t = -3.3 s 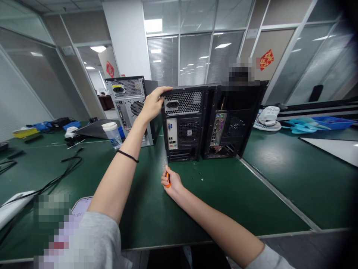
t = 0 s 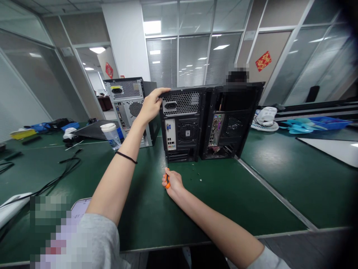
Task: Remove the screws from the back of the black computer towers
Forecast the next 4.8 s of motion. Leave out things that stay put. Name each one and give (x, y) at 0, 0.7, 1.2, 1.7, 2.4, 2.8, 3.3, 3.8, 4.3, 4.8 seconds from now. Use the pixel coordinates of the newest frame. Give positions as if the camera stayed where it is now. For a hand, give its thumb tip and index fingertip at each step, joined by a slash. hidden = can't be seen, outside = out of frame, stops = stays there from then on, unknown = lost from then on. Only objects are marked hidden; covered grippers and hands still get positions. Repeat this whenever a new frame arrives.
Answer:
right hand: (164, 166)/(169, 172) (168, 169)/(164, 171) (169, 170)/(163, 171) (169, 170)/(164, 170) (162, 168)/(165, 171) (163, 167)/(163, 170) (166, 166)/(160, 170) (166, 168)/(159, 171) (168, 167)/(161, 170) (169, 167)/(163, 170)

